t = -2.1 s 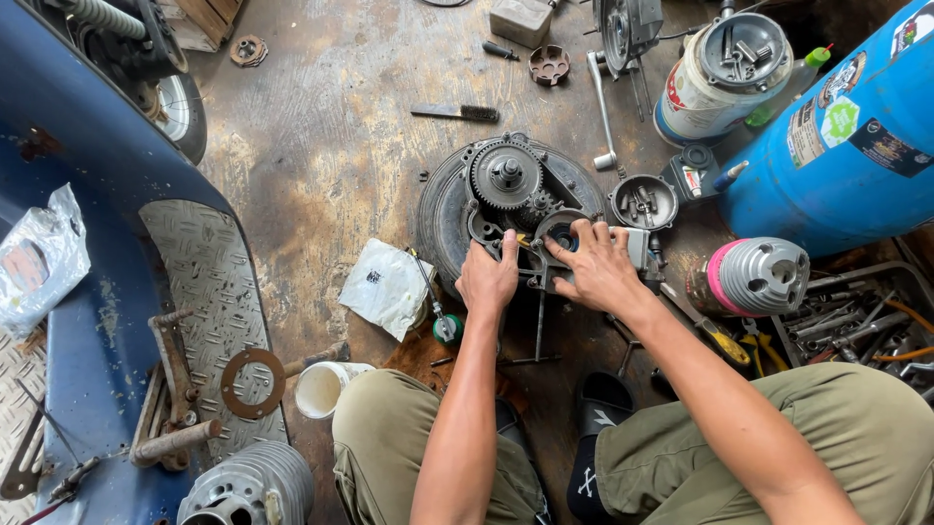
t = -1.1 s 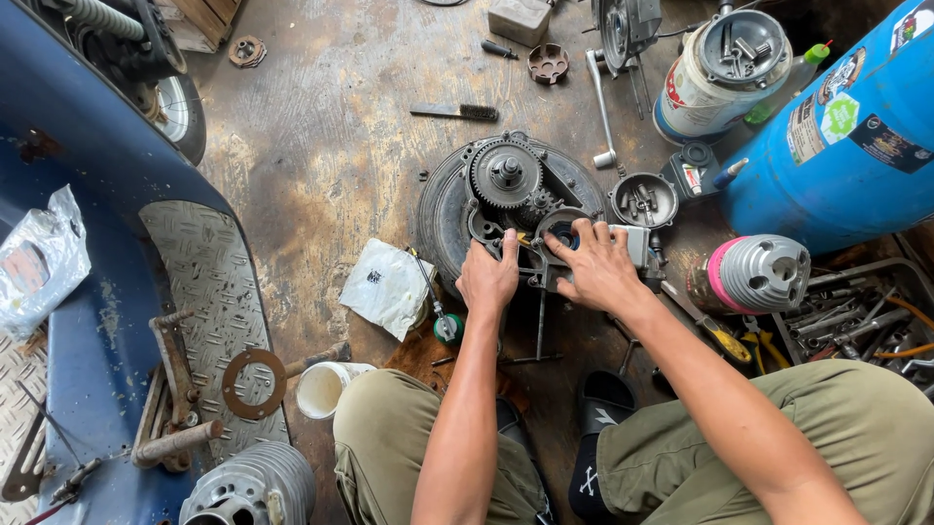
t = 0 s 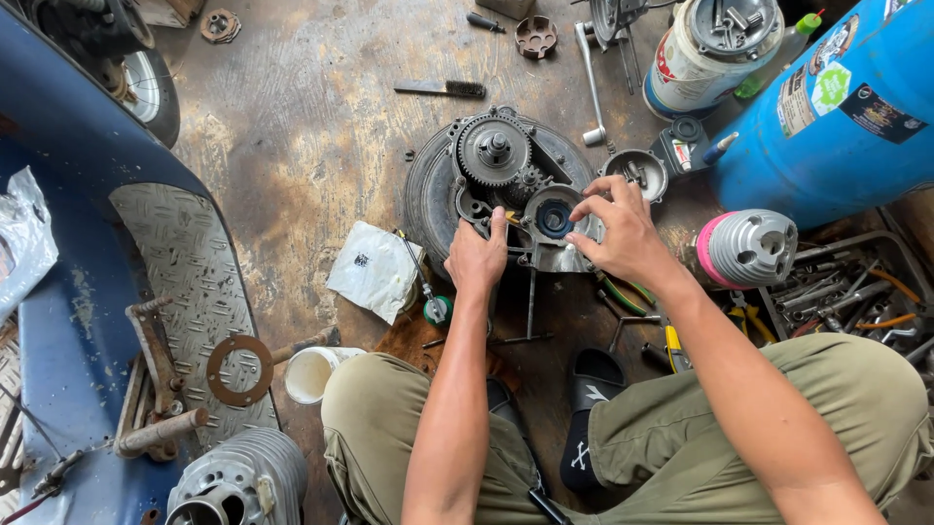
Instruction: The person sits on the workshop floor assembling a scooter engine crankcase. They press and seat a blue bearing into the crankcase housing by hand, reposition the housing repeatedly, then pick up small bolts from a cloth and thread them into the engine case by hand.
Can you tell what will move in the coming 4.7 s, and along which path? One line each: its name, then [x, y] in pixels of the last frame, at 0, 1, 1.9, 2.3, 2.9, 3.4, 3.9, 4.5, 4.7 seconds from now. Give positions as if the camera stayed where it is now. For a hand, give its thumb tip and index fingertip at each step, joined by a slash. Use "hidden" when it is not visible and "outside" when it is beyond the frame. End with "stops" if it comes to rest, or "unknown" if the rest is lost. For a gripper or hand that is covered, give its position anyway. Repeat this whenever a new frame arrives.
white plastic cup: [315, 373] [315, 373] [315, 373] [315, 373] [315, 373] [315, 373] [315, 373] [315, 373] [302, 360]
left hand: [500, 209]/[476, 226] [398, 231]/[402, 230] [314, 287]/[304, 264] [256, 347]/[263, 322] [357, 410]/[345, 408] [356, 412]/[345, 411] [359, 396]/[361, 395] [336, 395]/[340, 393] [333, 396]/[338, 392]
right hand: [572, 241]/[576, 221] [526, 271]/[516, 237] [320, 290]/[285, 254] [283, 377]/[255, 344] [404, 384]/[389, 369] [395, 421]/[368, 398] [402, 430]/[365, 413] [357, 380]/[362, 368] [328, 386]/[324, 312]

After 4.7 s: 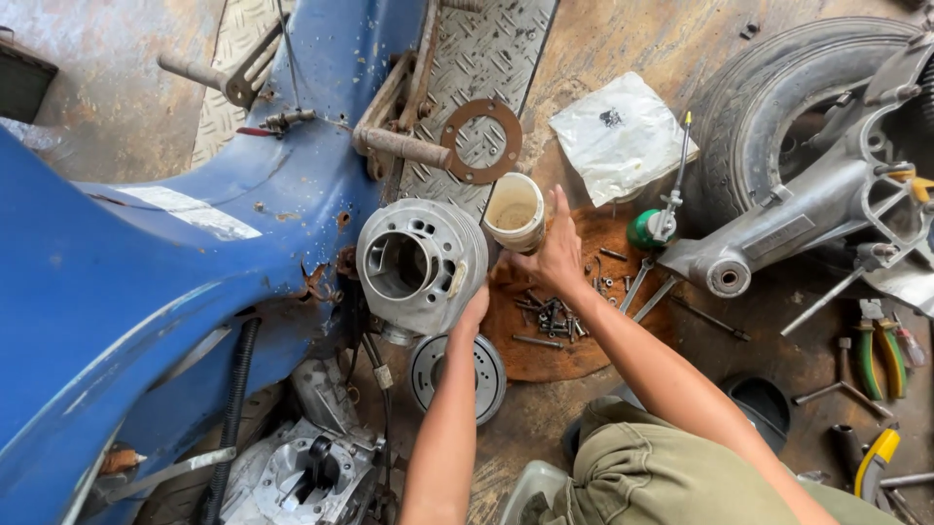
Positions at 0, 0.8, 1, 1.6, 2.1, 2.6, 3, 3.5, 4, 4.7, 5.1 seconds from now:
white plastic cup: [515, 211] [563, 188] stops
small steel bolt: hidden hidden hidden hidden hidden [576, 272] [634, 281] [649, 288] [676, 287] [678, 289] [670, 287]
left hand: [482, 259]/[479, 258] [476, 274]/[485, 265] [477, 282]/[488, 271] [491, 276]/[488, 269] [489, 273]/[481, 261] [572, 270]/[583, 271] [610, 270]/[624, 275] [625, 265]/[643, 268] [680, 301]/[681, 287] [673, 293]/[677, 288] [669, 286]/[672, 286]
right hand: [506, 250]/[560, 184] [549, 262]/[578, 213] [539, 307]/[518, 266] [501, 349]/[495, 329] [542, 311]/[521, 294] [651, 292]/[623, 275] [635, 318]/[634, 324] [684, 290]/[663, 290] [683, 287]/[673, 280] [688, 293]/[676, 284] [679, 298]/[667, 289]

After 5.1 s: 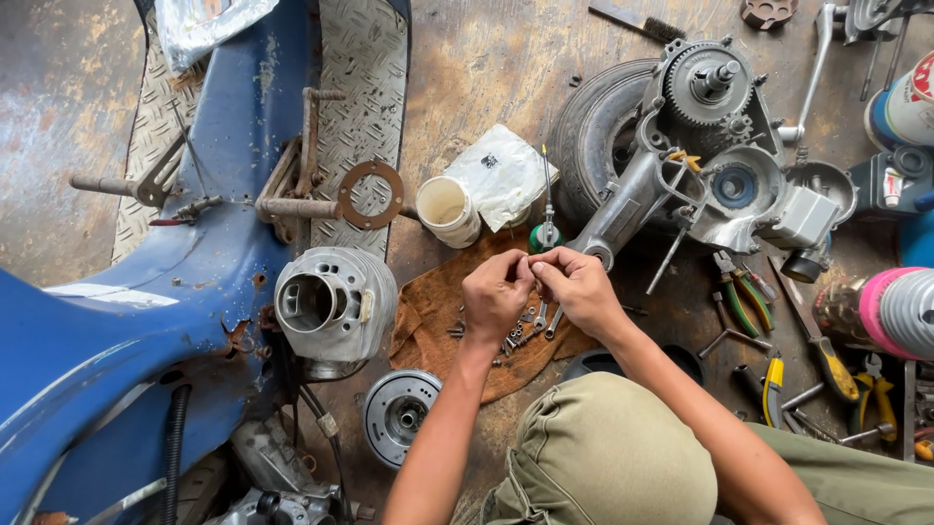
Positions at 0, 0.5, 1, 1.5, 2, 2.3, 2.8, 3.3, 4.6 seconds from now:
small steel bolt: [527, 260] [529, 258] [536, 261] [524, 263] [512, 256] [526, 225] [621, 137] [631, 125] [631, 117]
left hand: [524, 259]/[527, 257] [522, 255]/[530, 247] [531, 253]/[535, 261] [520, 255]/[531, 264] [503, 245]/[522, 259] [518, 219]/[528, 220] [612, 132]/[618, 130] [613, 128]/[617, 116] [624, 131]/[614, 120]
right hand: [537, 266]/[528, 262] [546, 253]/[531, 257] [544, 254]/[527, 260] [542, 265]/[529, 252] [542, 272]/[525, 253] [567, 257]/[554, 249] [694, 124]/[690, 105] [653, 106]/[654, 102] [650, 110]/[655, 102]

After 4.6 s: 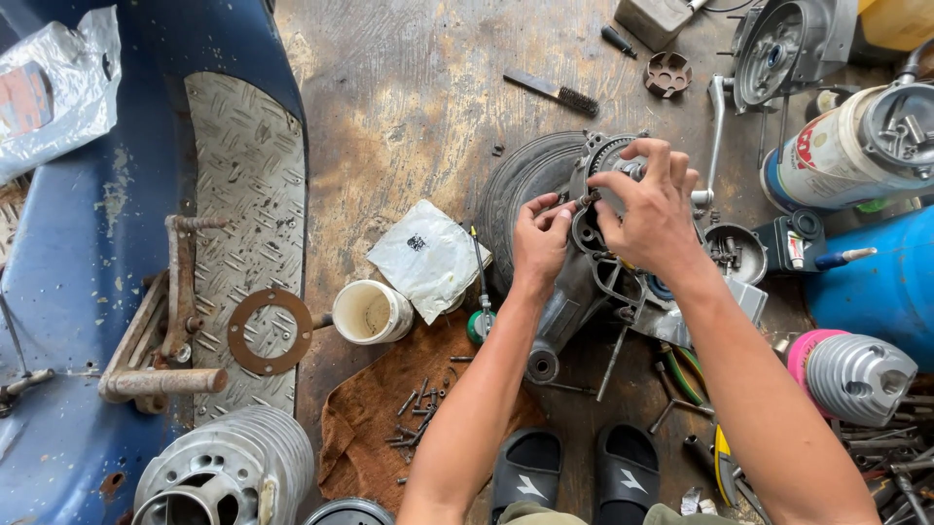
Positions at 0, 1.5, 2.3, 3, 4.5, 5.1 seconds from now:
small steel bolt: hidden hidden hidden hidden [560, 254] [641, 304]
left hand: [567, 215]/[556, 199] [564, 215]/[555, 200] [562, 215]/[554, 200] [563, 215]/[553, 201] [554, 242]/[557, 241] [638, 313]/[645, 294]
right hand: [594, 200]/[599, 192] [595, 185]/[603, 192] [598, 203]/[598, 185] [592, 184]/[604, 188] [733, 279]/[730, 289] [777, 297]/[764, 286]

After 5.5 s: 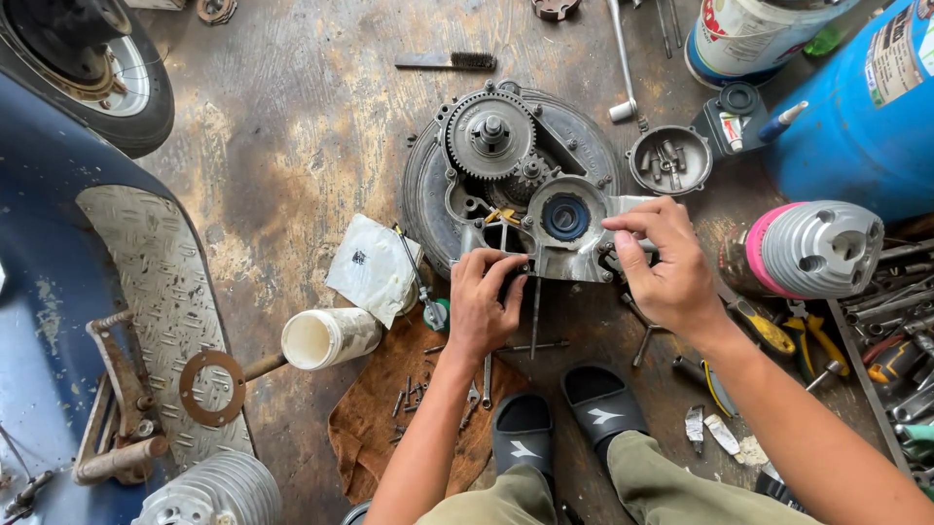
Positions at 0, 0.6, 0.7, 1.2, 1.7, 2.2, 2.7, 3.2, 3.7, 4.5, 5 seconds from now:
small steel bolt: [527, 264] [524, 275] [520, 276] [513, 282] [514, 280] [514, 281] [517, 279] stops
left hand: [524, 273]/[527, 257] [520, 276]/[506, 259] [517, 277]/[502, 260] [496, 303]/[493, 277] [501, 305]/[493, 277] [514, 308]/[509, 275] [511, 309]/[508, 269] [513, 308]/[516, 272] stops
right hand: [617, 233]/[600, 223] [524, 281]/[511, 254] [520, 282]/[509, 257] [519, 282]/[509, 262] [518, 283]/[504, 270] [516, 285]/[500, 262] [513, 288]/[520, 274] [524, 289]/[519, 277] [520, 290]/[521, 278] [519, 287]/[526, 277] [519, 294]/[531, 275]

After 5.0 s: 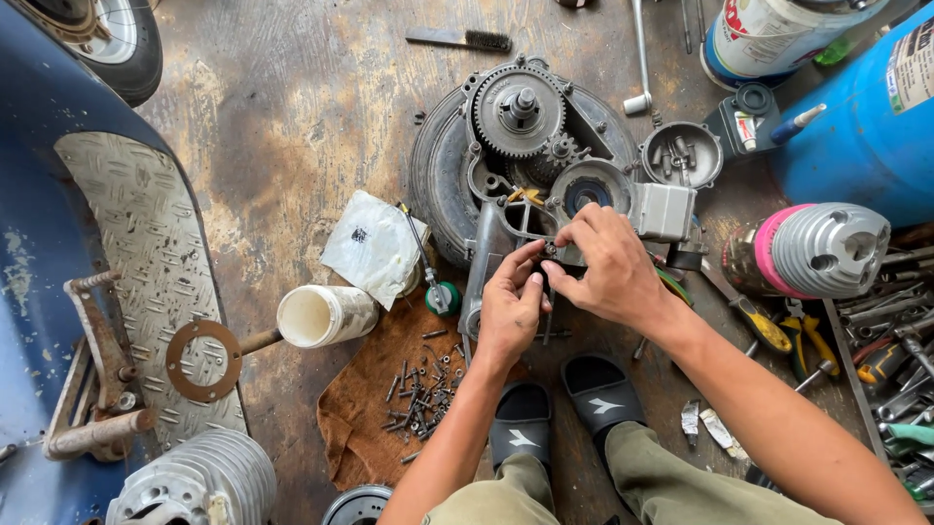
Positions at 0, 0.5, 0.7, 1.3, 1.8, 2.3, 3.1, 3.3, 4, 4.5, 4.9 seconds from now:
right hand: [545, 263]/[559, 245] [555, 261]/[544, 241] [554, 263]/[560, 255] [550, 259]/[542, 242] [541, 259]/[541, 251] [542, 253]/[559, 247] [538, 251]/[563, 249] [540, 251]/[550, 252] [543, 262]/[543, 242] [540, 252]/[540, 252] [539, 252]/[542, 238]

